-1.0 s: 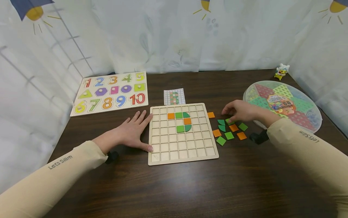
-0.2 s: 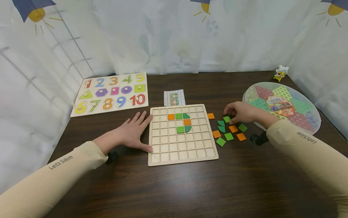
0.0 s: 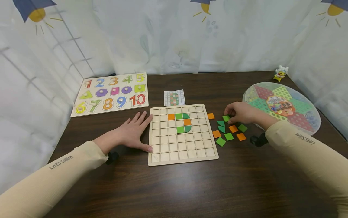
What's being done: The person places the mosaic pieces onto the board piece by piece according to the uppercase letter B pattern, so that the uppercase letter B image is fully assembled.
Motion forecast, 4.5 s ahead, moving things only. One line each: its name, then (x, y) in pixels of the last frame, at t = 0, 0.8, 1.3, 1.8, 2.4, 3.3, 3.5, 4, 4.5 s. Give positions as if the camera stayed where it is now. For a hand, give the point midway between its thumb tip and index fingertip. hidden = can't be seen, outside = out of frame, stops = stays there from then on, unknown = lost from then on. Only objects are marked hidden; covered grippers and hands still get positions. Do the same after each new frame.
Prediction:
light green square tile: (226, 119) (203, 112) (179, 118) (172, 123) stops
right hand: (223, 120) (200, 112) (176, 120) (169, 124) (167, 125) (180, 115) (195, 110) (207, 113) (207, 117)

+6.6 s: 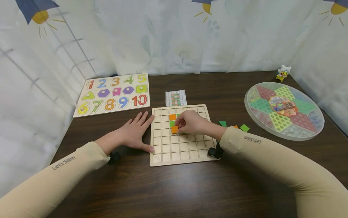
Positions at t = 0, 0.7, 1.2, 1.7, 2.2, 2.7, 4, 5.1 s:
light green square tile: (222, 142) (222, 142) (222, 142) (222, 142) (222, 142) (222, 143) (206, 132) (175, 138)
right hand: (171, 131) (169, 133) (169, 132) (196, 117) (218, 119) (217, 139) (201, 135) (170, 142)

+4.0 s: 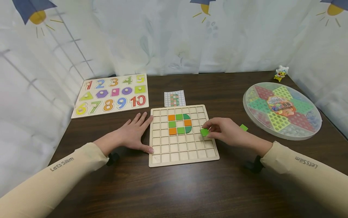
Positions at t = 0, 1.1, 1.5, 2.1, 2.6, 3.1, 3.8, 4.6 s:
light green square tile: (204, 132) (174, 138) stops
orange square tile: (217, 134) (217, 134) (217, 134) (217, 134) (217, 134) (217, 134) (217, 135) (194, 132)
right hand: (200, 135) (169, 142) (168, 142) (167, 142) (181, 134) (214, 125) (213, 138) (191, 135)

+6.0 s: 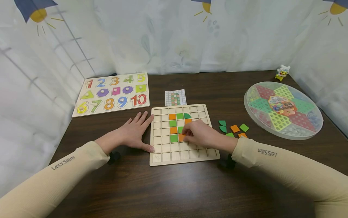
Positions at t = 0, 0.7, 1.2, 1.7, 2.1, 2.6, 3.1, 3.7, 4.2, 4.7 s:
dark green quarter-circle tile: (222, 123) (222, 123) (222, 123) (222, 122) (219, 122) (218, 121) (204, 121) (194, 132) (191, 137) (190, 137)
right hand: (178, 140) (179, 137) (216, 119) (218, 123) (215, 123) (213, 123) (198, 123) (189, 133) (185, 137) (186, 138)

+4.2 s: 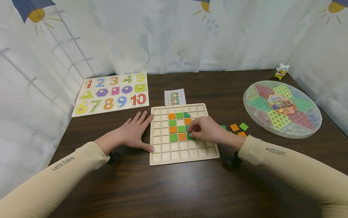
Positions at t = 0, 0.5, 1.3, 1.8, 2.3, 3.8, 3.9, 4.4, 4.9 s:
orange square tile: (234, 127) (234, 127) (234, 127) (234, 127) (234, 128) (233, 127) (233, 126) (232, 126) (218, 118)
right hand: (185, 136) (186, 137) (197, 130) (220, 123) (225, 130) (228, 128) (227, 128) (226, 126) (213, 119)

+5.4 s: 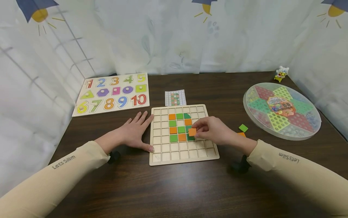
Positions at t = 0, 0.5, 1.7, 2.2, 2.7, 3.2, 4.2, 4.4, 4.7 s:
orange square tile: (192, 132) (179, 144) (174, 147) stops
light green square tile: (230, 137) (230, 137) (230, 137) (230, 137) (230, 137) (230, 137) (229, 137) (228, 136) (221, 134)
right hand: (189, 134) (175, 146) (169, 149) (170, 149) (195, 133) (222, 131) (225, 139) (224, 139) (217, 137)

